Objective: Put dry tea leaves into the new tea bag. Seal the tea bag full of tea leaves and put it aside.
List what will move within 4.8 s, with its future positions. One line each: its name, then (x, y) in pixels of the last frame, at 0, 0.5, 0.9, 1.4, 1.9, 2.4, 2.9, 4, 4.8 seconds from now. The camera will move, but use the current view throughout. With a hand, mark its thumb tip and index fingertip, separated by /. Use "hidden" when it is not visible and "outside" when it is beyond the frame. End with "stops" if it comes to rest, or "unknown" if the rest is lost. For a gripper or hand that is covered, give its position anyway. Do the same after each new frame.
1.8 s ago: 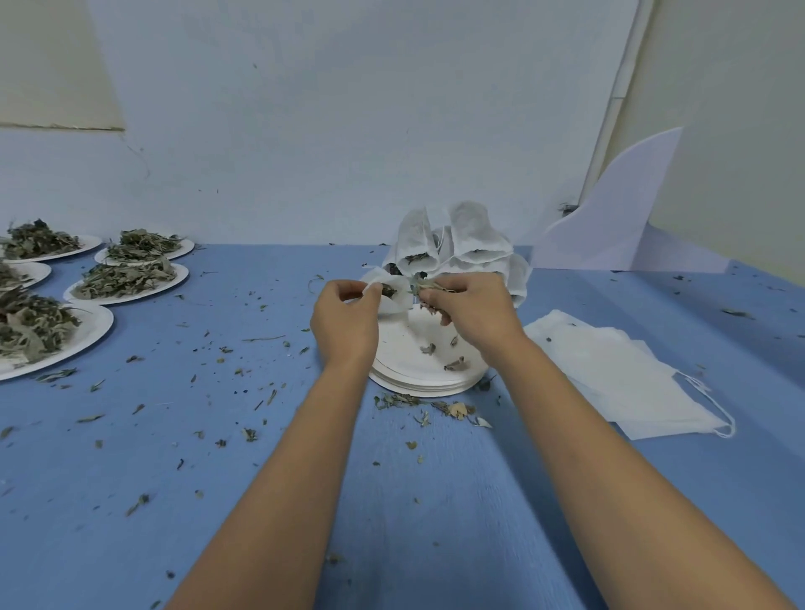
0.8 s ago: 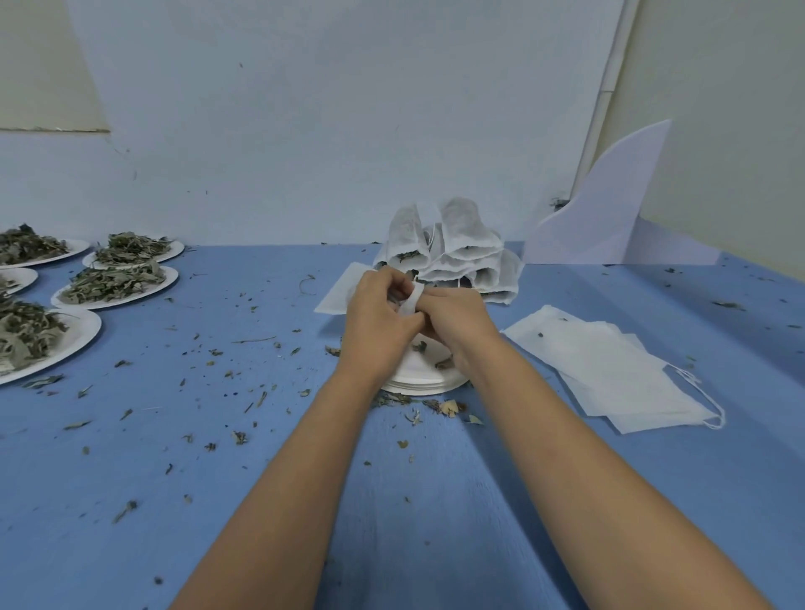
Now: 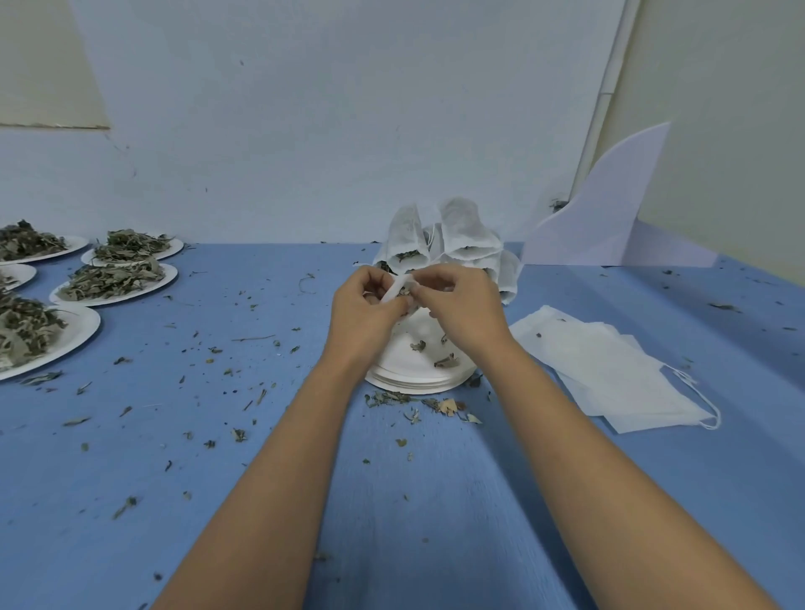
white drawstring tea bag: (395, 288) (379, 281) (378, 288) (379, 288) (374, 288) (381, 289) (394, 287) (407, 282) (413, 288)
small dry tea leaf scraps: (434, 353) (434, 353) (431, 352) (421, 342) (421, 342) (399, 342) (393, 304) hidden hidden
left hand: (413, 302)/(397, 292) (359, 292)/(356, 292) (356, 299)/(355, 295) (353, 300)/(354, 295) (351, 299)/(352, 294) (370, 290)/(354, 293) (372, 299)/(373, 282) (408, 301)/(390, 299) (402, 312)/(402, 296)
right hand: (410, 282)/(408, 273) (410, 299)/(407, 272) (433, 350)/(422, 335) (440, 330)/(444, 325) (419, 321)/(419, 305) (413, 341)/(406, 351) (411, 311)/(397, 307) (433, 278)/(432, 278) (418, 294)/(433, 289)

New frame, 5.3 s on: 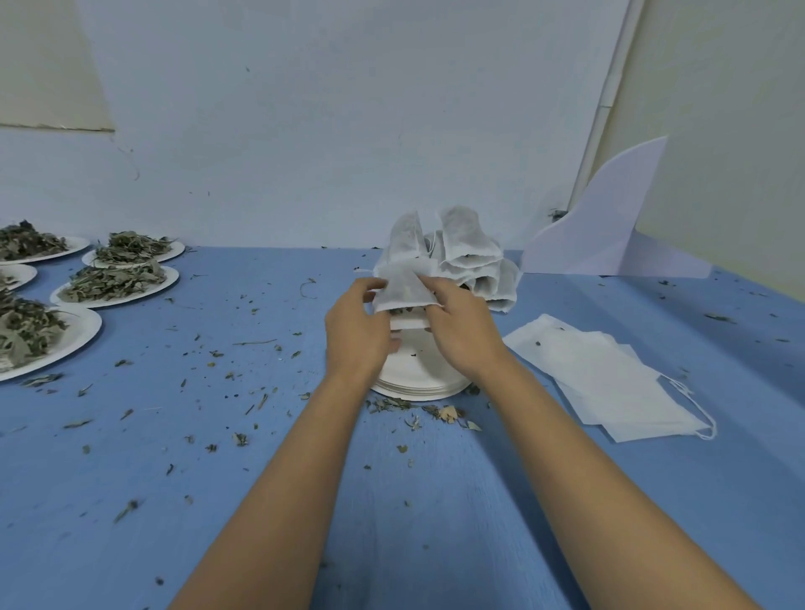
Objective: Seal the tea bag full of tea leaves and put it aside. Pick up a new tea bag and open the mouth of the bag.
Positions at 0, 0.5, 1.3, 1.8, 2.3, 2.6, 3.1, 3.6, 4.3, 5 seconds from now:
white drawstring tea bag: (405, 288) (426, 205) (429, 217) (429, 231) stops
white drawstring tea bag: (580, 360) (580, 360) (580, 360) (571, 348) (562, 344) (567, 308) (429, 307) (438, 313) (431, 318) (450, 307)
left hand: (381, 301)/(387, 280) (389, 223)/(401, 201) (433, 245)/(436, 227) (542, 332)/(534, 327) (521, 342)/(511, 322) (525, 293)/(522, 291) (403, 318)/(406, 316) (407, 323)/(409, 298) (389, 319)/(394, 303) (431, 304)/(429, 301)
right hand: (432, 305)/(412, 272) (447, 220)/(448, 181) (484, 243)/(478, 242) (607, 325)/(574, 322) (597, 323)/(563, 325) (596, 297)/(576, 290) (424, 297)/(430, 268) (453, 313)/(452, 300) (458, 322)/(449, 310) (473, 305)/(465, 300)

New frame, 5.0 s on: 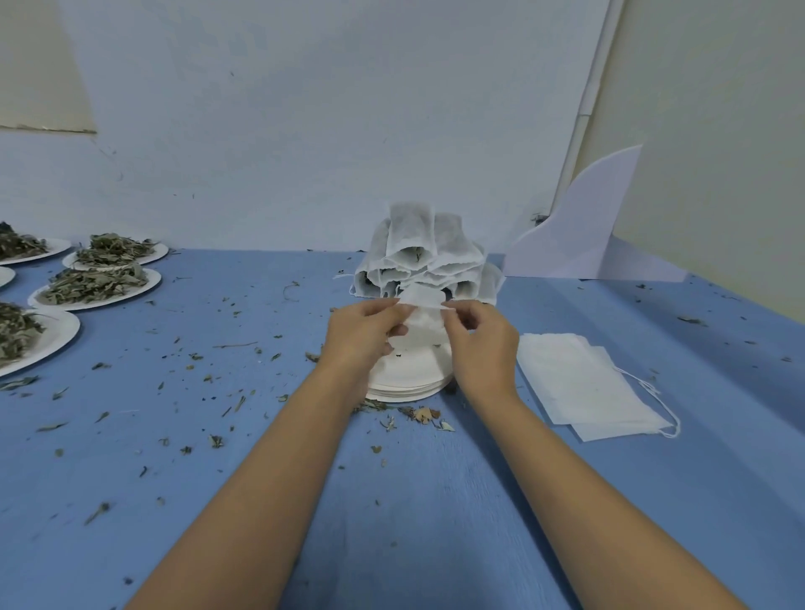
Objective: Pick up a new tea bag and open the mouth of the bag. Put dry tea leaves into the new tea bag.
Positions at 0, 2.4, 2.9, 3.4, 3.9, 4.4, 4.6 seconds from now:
white drawstring tea bag: (423, 311) (64, 239) (147, 243) (126, 272) (151, 261) (314, 282) (330, 284)
white paper plate for tea leaves: (20, 342) outside (168, 330) (202, 330) (213, 316) (387, 343) (401, 346)
left hand: (407, 307)/(405, 304) (34, 253)/(54, 242) (114, 250)/(138, 244) (98, 295)/(105, 286) (127, 281)/(140, 274) (290, 305)/(301, 304) (300, 305)/(312, 303)
right hand: (450, 308)/(441, 303) (91, 322)/(62, 324) (274, 316)/(267, 314) (294, 318)/(292, 324) (310, 311)/(304, 312) (457, 329)/(459, 330) (464, 322)/(466, 332)

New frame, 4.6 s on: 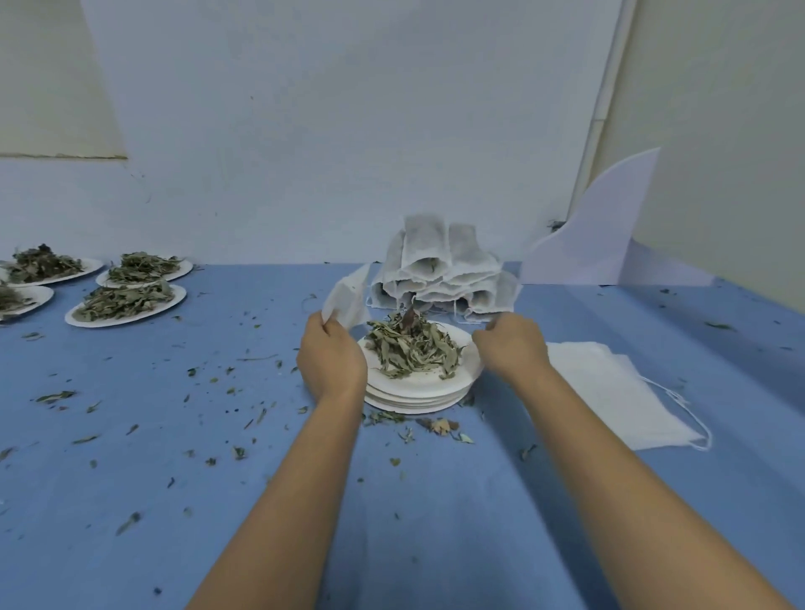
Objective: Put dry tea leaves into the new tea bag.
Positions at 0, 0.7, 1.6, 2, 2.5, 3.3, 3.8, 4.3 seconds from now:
white drawstring tea bag: (347, 297) (334, 304) (338, 302) (358, 308) (366, 308) (360, 299) (356, 293) (367, 291)
clump of dry tea leaves: hidden (387, 353) (383, 342) (403, 350) (409, 305) (414, 331) stops
left hand: (318, 319)/(330, 316) (299, 327)/(311, 302) (312, 320)/(315, 299) (327, 311)/(321, 294) (349, 308)/(348, 321) (405, 311)/(411, 297) (421, 317)/(409, 305) (419, 325)/(406, 305)
right hand: (481, 332)/(483, 342) (385, 331)/(390, 335) (372, 343)/(392, 310) (430, 348)/(412, 348) (414, 295)/(412, 274) (422, 321)/(410, 307) (434, 306)/(406, 305) (433, 312)/(420, 298)

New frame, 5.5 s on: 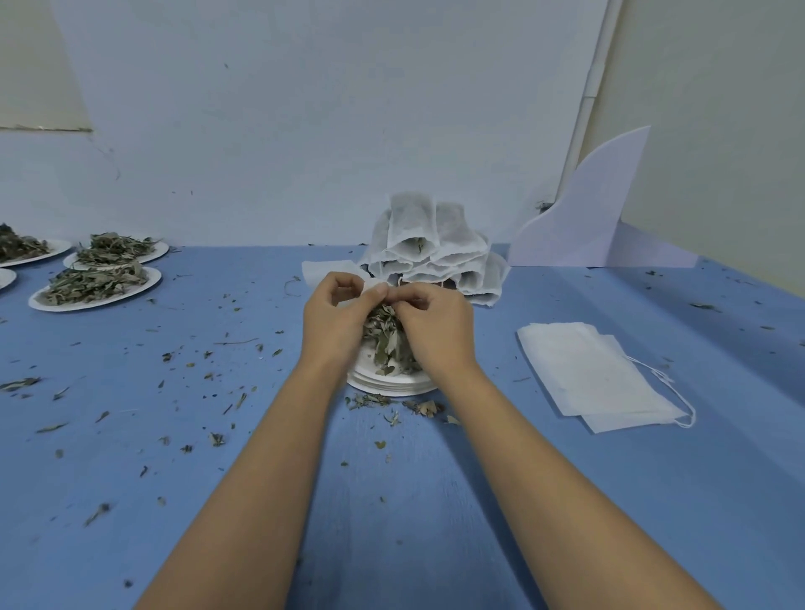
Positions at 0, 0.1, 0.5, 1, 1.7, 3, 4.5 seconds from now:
white drawstring tea bag: (337, 273) (335, 267) (345, 268) (363, 266) (399, 256) (390, 270) (336, 270)
clump of dry tea leaves: (384, 314) (385, 314) (387, 306) (384, 307) (407, 293) (391, 286) (341, 270)
clump of dry tea leaves: (394, 352) (394, 352) (394, 352) (394, 352) (394, 352) (394, 352) (372, 335)
left hand: (385, 282)/(368, 285) (386, 285)/(364, 282) (387, 299)/(364, 288) (367, 287)/(358, 283) (415, 314)/(398, 274) (408, 319)/(376, 268) (318, 266)/(306, 268)
right hand: (401, 301)/(378, 293) (406, 301)/(380, 289) (404, 287)/(402, 269) (399, 299)/(395, 294) (429, 284)/(424, 280) (414, 281)/(412, 275) (364, 354)/(367, 311)

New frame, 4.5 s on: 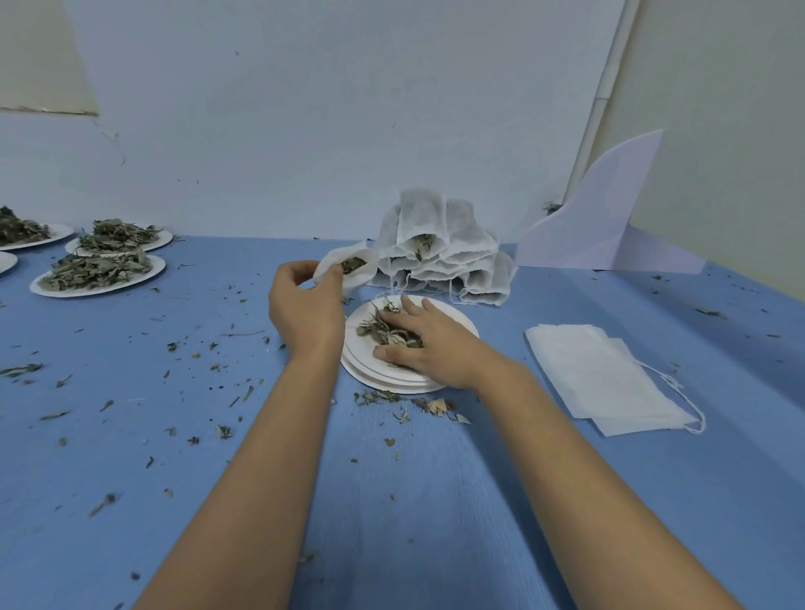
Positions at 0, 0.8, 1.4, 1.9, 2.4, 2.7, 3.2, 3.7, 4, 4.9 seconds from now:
white drawstring tea bag: (347, 264) (322, 260) (348, 266) (347, 268) (343, 271) (336, 267) (379, 275) (368, 264) (378, 264) (360, 267)
clump of dry tea leaves: (352, 264) (321, 253) (349, 261) (347, 262) (343, 266) (334, 264) hidden hidden hidden hidden
clump of dry tea leaves: (391, 331) (373, 321) (382, 337) (397, 325) (393, 338) (400, 331) (417, 306) (423, 324) (439, 321) (413, 312)
left hand: (329, 260)/(318, 261) (302, 253)/(295, 261) (329, 259)/(321, 263) (326, 261)/(320, 267) (323, 268)/(316, 273) (312, 269)/(310, 274) (366, 271)/(373, 278) (402, 306)/(415, 294) (445, 334)/(433, 295) (403, 310)/(396, 302)
right hand: (373, 350)/(376, 306) (352, 336)/(352, 314) (382, 320)/(394, 328) (381, 319)/(383, 276) (393, 334)/(397, 335) (413, 317)/(394, 316) (410, 293)/(405, 285) (423, 309)/(409, 305) (438, 314)/(429, 312) (431, 283)/(414, 290)

